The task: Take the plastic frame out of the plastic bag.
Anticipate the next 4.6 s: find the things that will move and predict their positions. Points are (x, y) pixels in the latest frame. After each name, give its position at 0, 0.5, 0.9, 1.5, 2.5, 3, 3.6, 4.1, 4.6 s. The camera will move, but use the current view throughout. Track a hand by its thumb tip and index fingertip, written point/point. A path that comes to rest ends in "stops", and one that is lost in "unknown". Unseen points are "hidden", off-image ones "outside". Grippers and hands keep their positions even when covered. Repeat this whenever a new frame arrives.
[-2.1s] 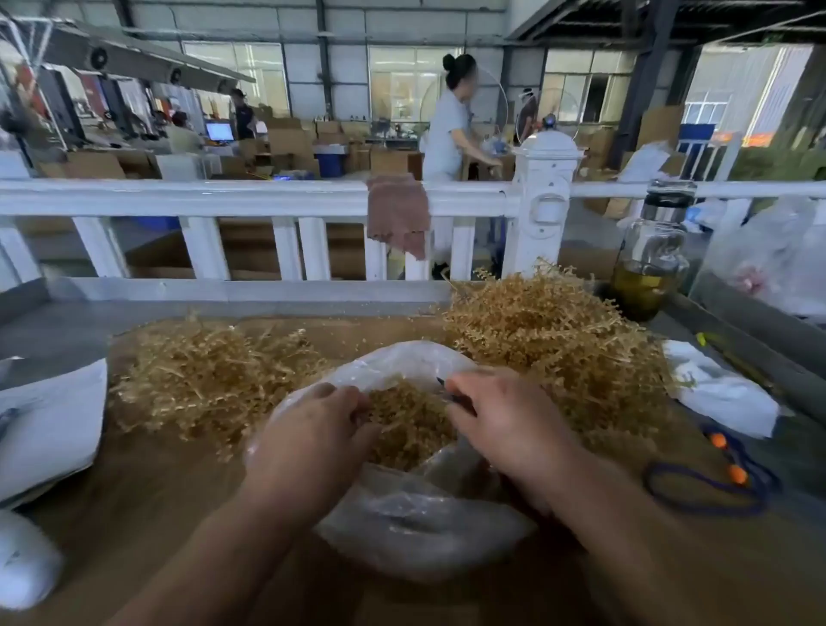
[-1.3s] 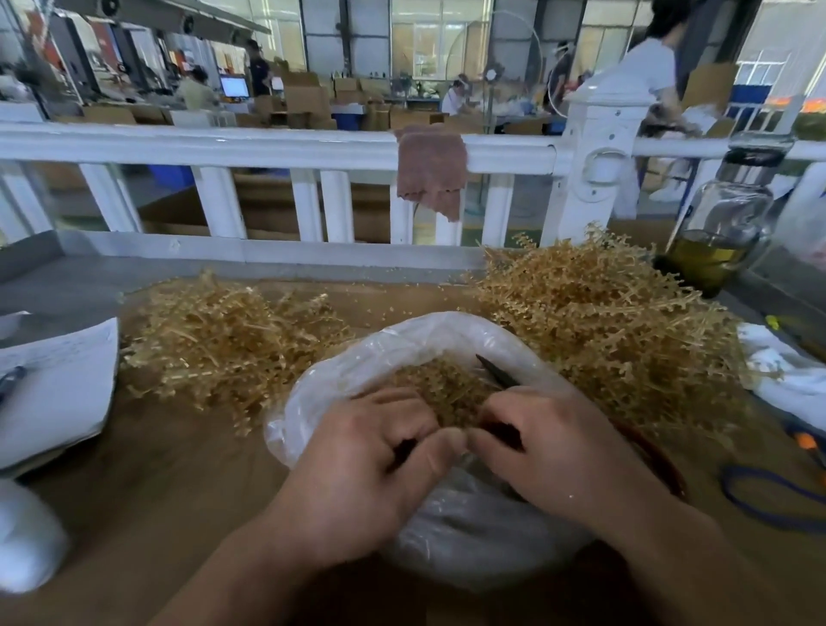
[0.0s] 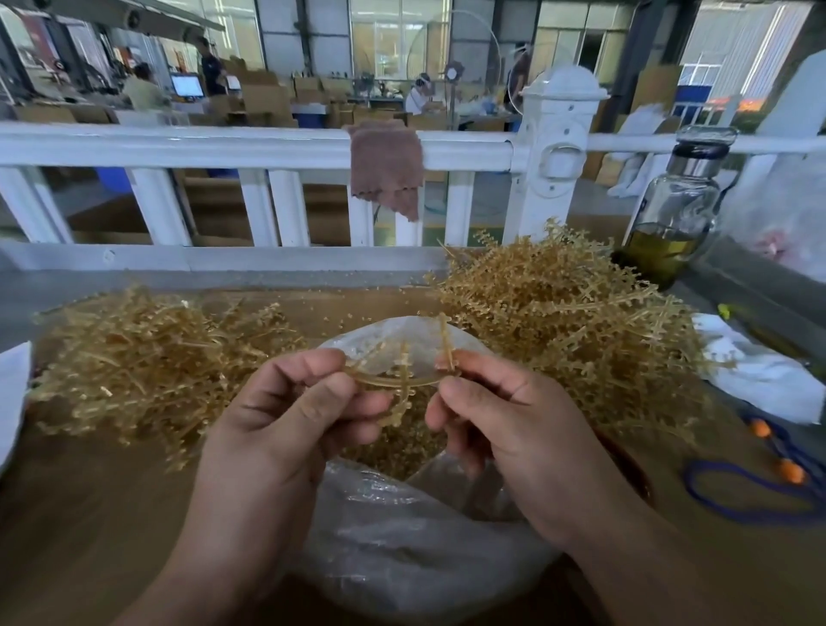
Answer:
golden branched plastic frame: (401, 379) (394, 396) (406, 386) (402, 364) (412, 369) (412, 371) (387, 368) (369, 357) (352, 343)
scissors with red-brown handles: (622, 462) (622, 462) (622, 462) (622, 462) (622, 462) (622, 462) (622, 462) (622, 462) (530, 427)
left hand: (364, 386)/(346, 363) (351, 399)/(363, 396) (364, 384)/(357, 373) (362, 376)/(312, 333) (358, 381)/(379, 389) (370, 392)/(373, 392) (347, 376)/(359, 378) (330, 365)/(334, 382) (308, 356)/(309, 368)
right hand: (443, 380)/(425, 358) (441, 374)/(420, 387) (458, 374)/(449, 340) (450, 381)/(456, 326) (465, 371)/(463, 335) (460, 376)/(463, 343) (602, 408)/(593, 390) (593, 459)/(582, 425) (565, 485)/(530, 425)

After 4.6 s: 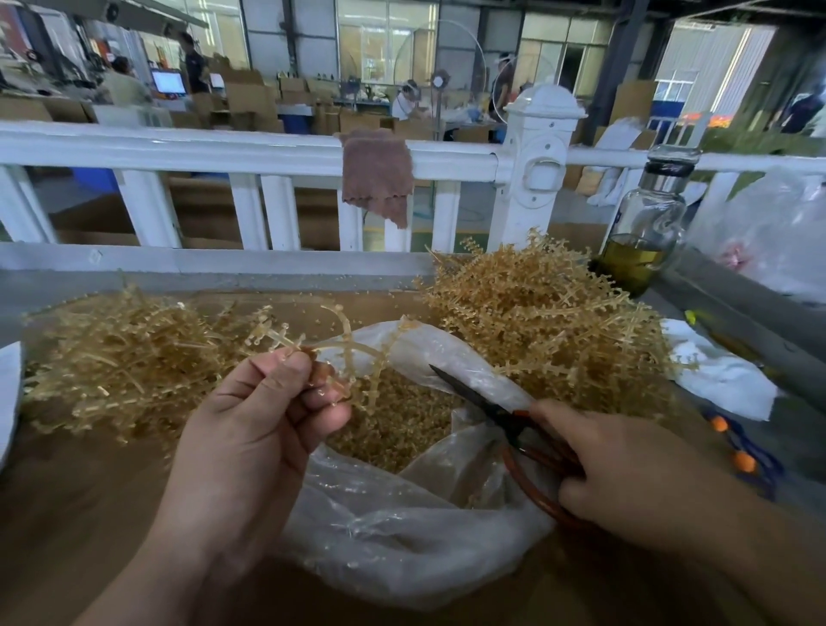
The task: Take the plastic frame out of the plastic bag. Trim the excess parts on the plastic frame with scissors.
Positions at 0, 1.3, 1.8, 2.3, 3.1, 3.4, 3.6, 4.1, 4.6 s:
golden branched plastic frame: (347, 345) (371, 352) (397, 370) (372, 345) (372, 356) stops
scissors with red-brown handles: (510, 422) (529, 343) (515, 351) (492, 377) (476, 365) (468, 368) (452, 378) (463, 410) (471, 354)
left hand: (304, 357)/(306, 368) (349, 355)/(349, 376) (367, 362)/(384, 390) (334, 343)/(351, 365) (367, 363)/(370, 368) (414, 370)/(423, 403) (416, 366)/(404, 431) (420, 399)/(390, 439) (417, 374)/(425, 421)
right hand: (541, 477)/(510, 422) (547, 316)/(448, 337) (576, 340)/(463, 351) (500, 376)/(427, 362) (497, 368)/(433, 380) unknown

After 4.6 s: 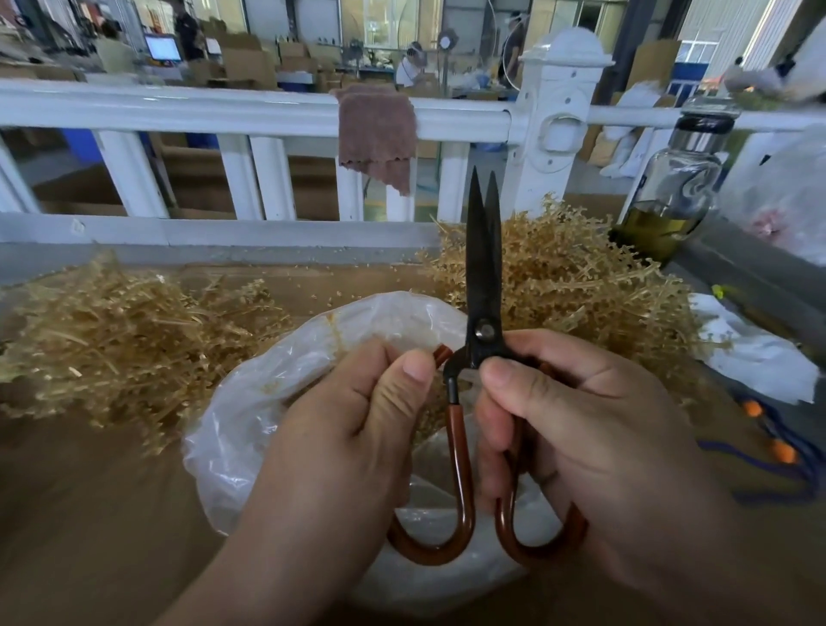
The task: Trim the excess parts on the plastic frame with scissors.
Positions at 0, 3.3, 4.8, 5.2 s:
scissors with red-brown handles: (484, 333) (526, 333) (571, 296) (537, 332)
left hand: (419, 358)/(428, 412) (455, 393)/(467, 456) (325, 353)/(312, 365) (359, 358)/(334, 387)
right hand: (486, 369)/(465, 376) (539, 387)/(513, 368) (601, 332)/(509, 303) (600, 372)/(469, 331)

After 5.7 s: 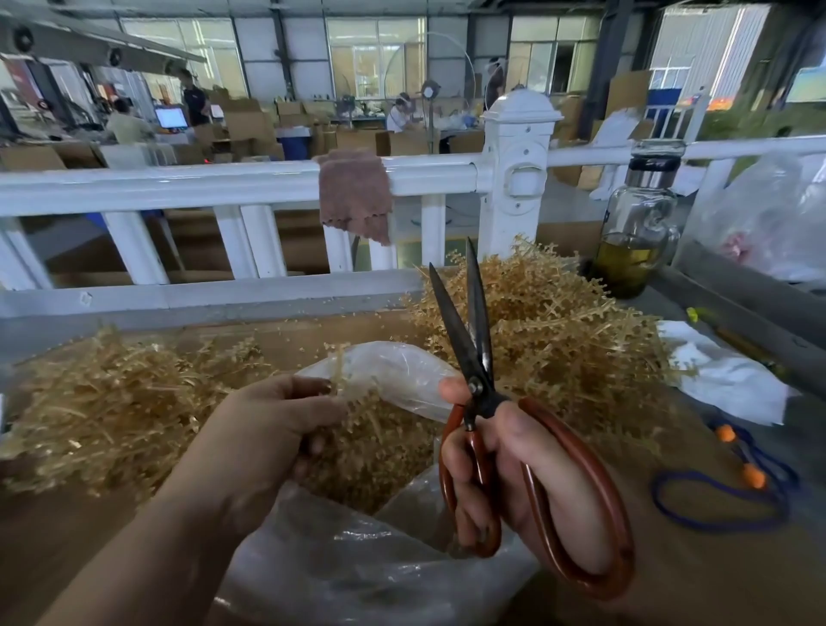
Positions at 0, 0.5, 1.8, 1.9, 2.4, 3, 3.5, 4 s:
golden branched plastic frame: (361, 400) (335, 360) (296, 347) (299, 348) (295, 345) (302, 345) (306, 349) (310, 351)
scissors with red-brown handles: (478, 388) (465, 395) (444, 430) (442, 433) (431, 445) stops
left hand: (348, 407)/(342, 394) (305, 360)/(312, 368) (296, 370)/(284, 381) (301, 376)/(289, 383) (296, 382)/(292, 380) (298, 385)/(297, 379) (300, 389)/(300, 382) (316, 389)/(304, 384)
right hand: (488, 412)/(435, 383) (468, 424)/(435, 389) (418, 497)/(423, 384) (415, 499)/(411, 403) (405, 524)/(418, 395) (410, 518)/(408, 431) (403, 502)/(420, 408) (414, 501)/(426, 396)

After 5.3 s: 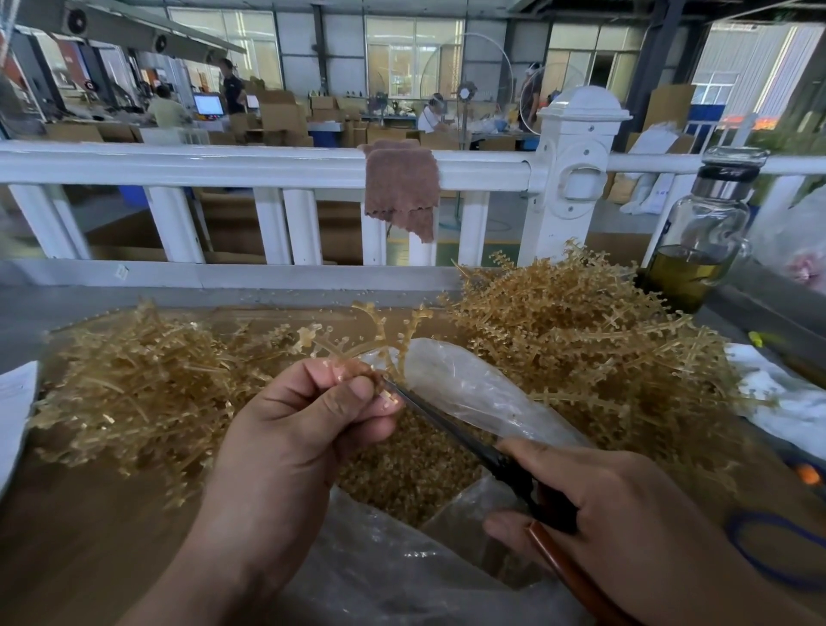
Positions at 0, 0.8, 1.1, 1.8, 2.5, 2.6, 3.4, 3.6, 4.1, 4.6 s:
golden branched plastic frame: (378, 342) (380, 347) (378, 345) (398, 353) (397, 353) (396, 352) (396, 356) (395, 355) (403, 374) (405, 371)
scissors with red-brown handles: (503, 466) (500, 466) (493, 464) (492, 463) (487, 460) (488, 460) (489, 462) (488, 466) stops
left hand: (370, 391)/(360, 384) (370, 396)/(363, 395) (382, 396)/(360, 386) (368, 392)/(363, 400) (367, 388)/(367, 398) (367, 388)/(367, 398) (366, 386)/(370, 405) (364, 386)/(367, 402) (357, 379)/(361, 399) (361, 385)/(361, 404)
right hand: (494, 533)/(494, 395) (488, 503)/(489, 426) (490, 522)/(478, 411) (490, 529)/(473, 442) (478, 515)/(470, 433) (468, 519)/(476, 427) (476, 524)/(486, 468) (482, 524)/(485, 427) (471, 537)/(463, 445) (479, 538)/(472, 449)

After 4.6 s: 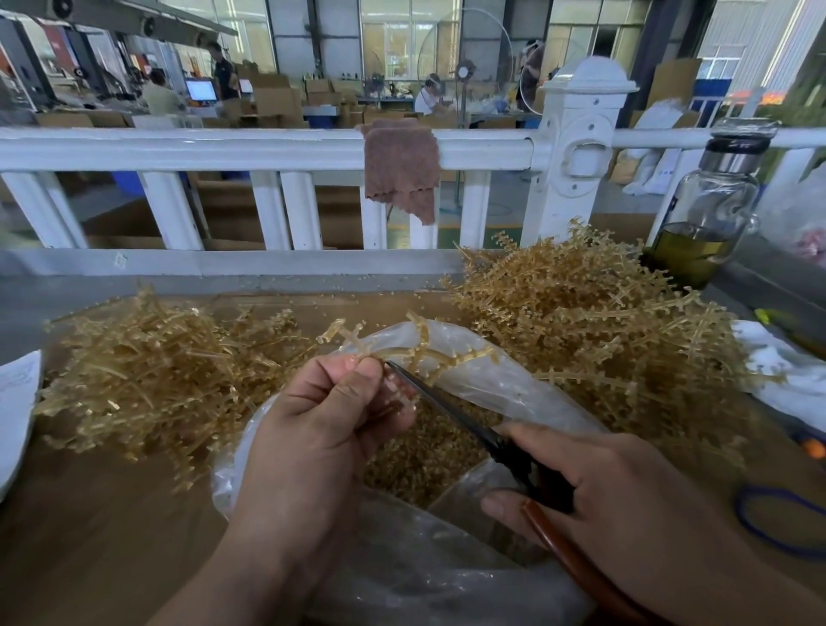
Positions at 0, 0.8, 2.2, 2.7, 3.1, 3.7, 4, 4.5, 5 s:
golden branched plastic frame: (418, 352) (416, 351) (422, 378) (416, 371) (418, 365) (423, 358) (414, 360) (428, 370) (434, 376)
scissors with red-brown handles: (499, 447) (502, 451) (501, 452) (506, 450) (510, 450) (502, 444) (504, 445) (510, 447) (519, 448)
left hand: (374, 368)/(375, 386) (377, 369)/(382, 389) (364, 359)/(375, 374) (359, 355)/(372, 389) (373, 372)/(382, 383) (372, 365)/(376, 386) (370, 365)/(375, 382) (388, 368)/(388, 387) (383, 377)/(393, 391)
right hand: (499, 517)/(486, 430) (494, 517)/(491, 434) (495, 518)/(480, 438) (500, 526)/(491, 422) (505, 510)/(495, 396) (501, 505)/(495, 405) (506, 517)/(485, 418) (508, 511)/(505, 417) (506, 500)/(510, 437)

